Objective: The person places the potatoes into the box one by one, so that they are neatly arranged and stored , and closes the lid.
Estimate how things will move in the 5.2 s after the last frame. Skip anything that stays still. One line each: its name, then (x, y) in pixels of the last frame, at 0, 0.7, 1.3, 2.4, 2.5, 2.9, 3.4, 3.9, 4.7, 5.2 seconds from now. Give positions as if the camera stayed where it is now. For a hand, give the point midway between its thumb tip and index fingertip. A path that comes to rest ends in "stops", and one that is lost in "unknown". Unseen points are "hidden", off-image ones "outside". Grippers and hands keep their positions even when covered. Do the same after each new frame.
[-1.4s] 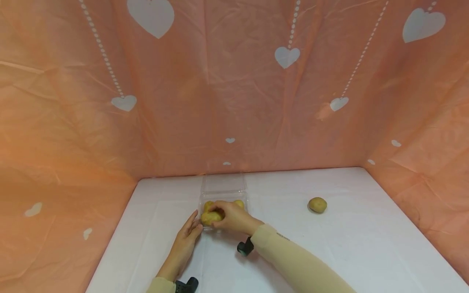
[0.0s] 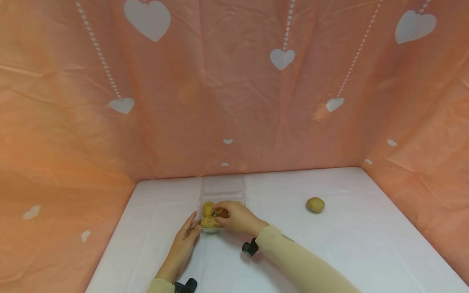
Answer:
brownish yellow potato: (315, 205) (315, 205) (315, 205) (315, 205) (315, 205) (316, 205) (316, 205) (316, 204) (311, 204) (300, 201)
right hand: (211, 215) (250, 201) (280, 200) (308, 200) (309, 200) (310, 201) (313, 204) (312, 204) (308, 204) (296, 200)

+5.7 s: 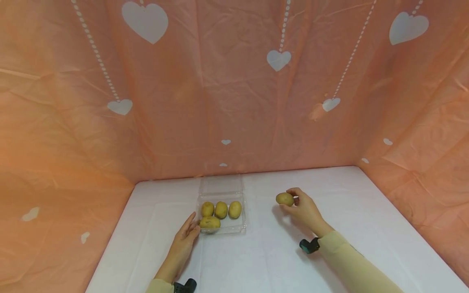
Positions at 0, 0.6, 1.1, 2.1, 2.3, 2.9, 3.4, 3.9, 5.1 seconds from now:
brownish yellow potato: (285, 199) (271, 201) (258, 202) (239, 208) (236, 211) (229, 216) (227, 217) (229, 221) (229, 223)
right hand: (281, 200) (266, 201) (253, 204) (234, 210) (230, 212) (223, 217) (221, 217) (222, 218) (239, 189)

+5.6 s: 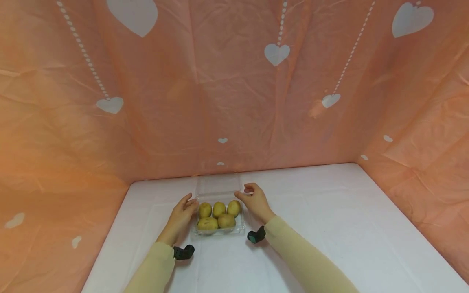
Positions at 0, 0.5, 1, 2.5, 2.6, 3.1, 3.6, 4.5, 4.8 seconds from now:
left hand: (191, 198) (194, 199) (193, 199) (189, 194) (187, 194) (184, 198) (186, 202) (188, 217) (189, 219)
right hand: (237, 190) (236, 192) (236, 193) (238, 190) (238, 190) (243, 194) (243, 200) (243, 214) (243, 216)

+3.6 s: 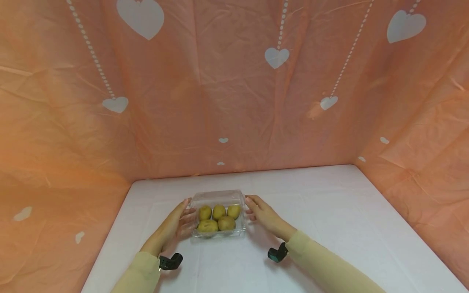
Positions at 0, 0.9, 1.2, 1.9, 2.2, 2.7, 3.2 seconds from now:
left hand: (187, 199) (189, 214) (190, 217) (192, 221) stops
right hand: (242, 199) (243, 212) (243, 214) (241, 220) stops

